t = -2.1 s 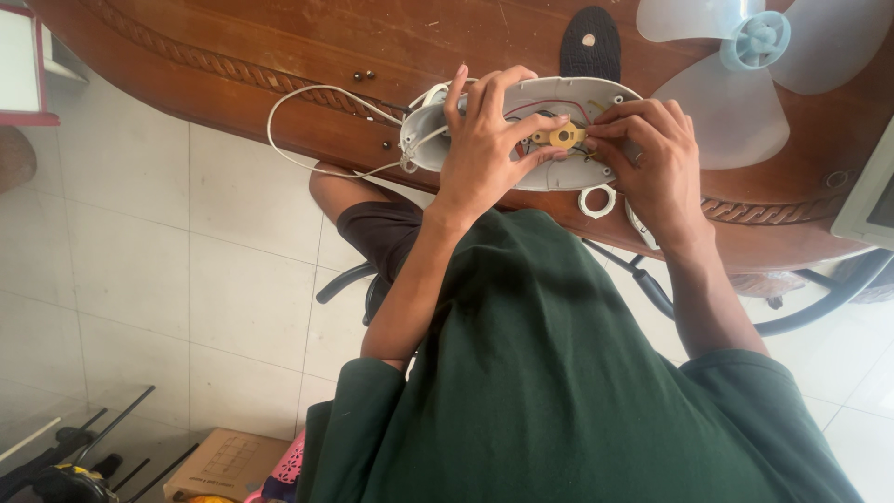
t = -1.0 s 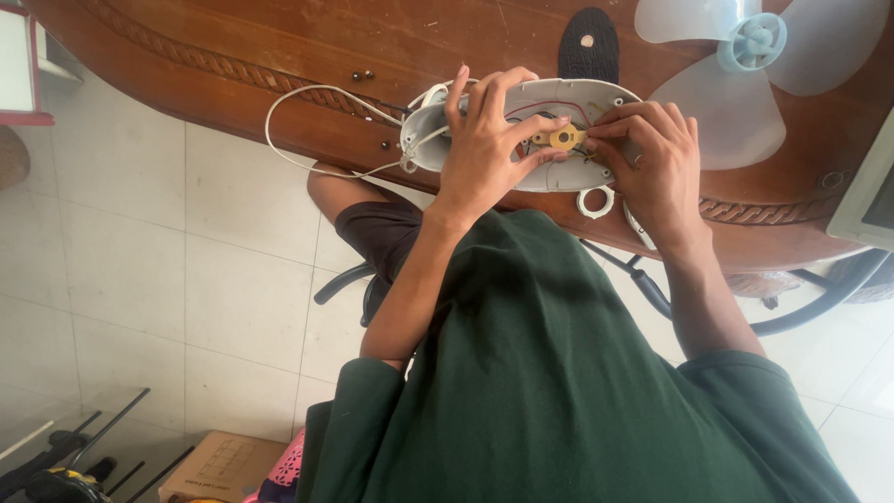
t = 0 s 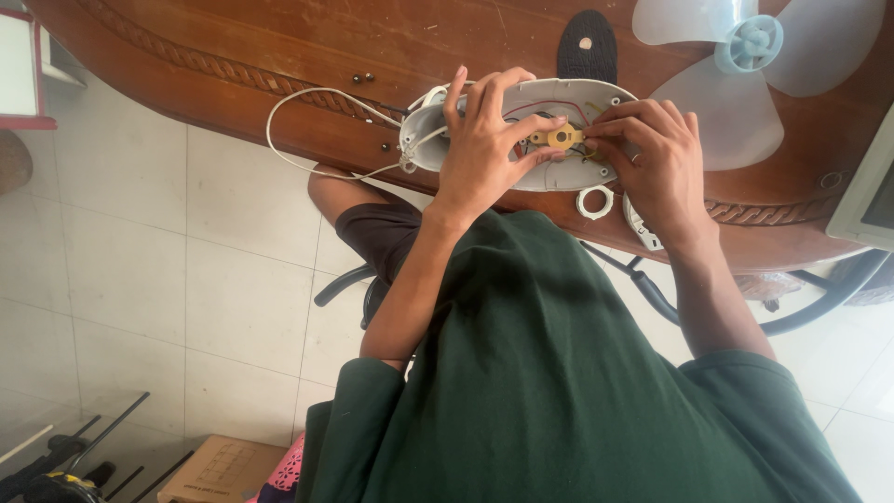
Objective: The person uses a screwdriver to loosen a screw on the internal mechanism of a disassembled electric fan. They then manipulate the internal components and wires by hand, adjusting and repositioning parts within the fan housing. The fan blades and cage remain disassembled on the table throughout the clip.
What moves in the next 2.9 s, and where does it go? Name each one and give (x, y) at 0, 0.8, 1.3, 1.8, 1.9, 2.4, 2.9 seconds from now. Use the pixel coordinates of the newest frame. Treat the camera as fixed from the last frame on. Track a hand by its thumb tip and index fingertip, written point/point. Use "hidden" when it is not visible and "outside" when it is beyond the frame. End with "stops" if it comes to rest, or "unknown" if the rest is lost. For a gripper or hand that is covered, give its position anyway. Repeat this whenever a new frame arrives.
left hand: (559, 158)/(557, 124) (557, 159)/(557, 121) (556, 165)/(554, 111) (567, 154)/(552, 100) (568, 148)/(553, 99) (520, 117)/(541, 83) (519, 117)/(537, 79)
right hand: (591, 145)/(593, 135) (640, 138)/(642, 133) (630, 150)/(634, 138) (539, 162)/(540, 142) (517, 170)/(515, 142) (478, 154)/(452, 149) (488, 137)/(463, 131)

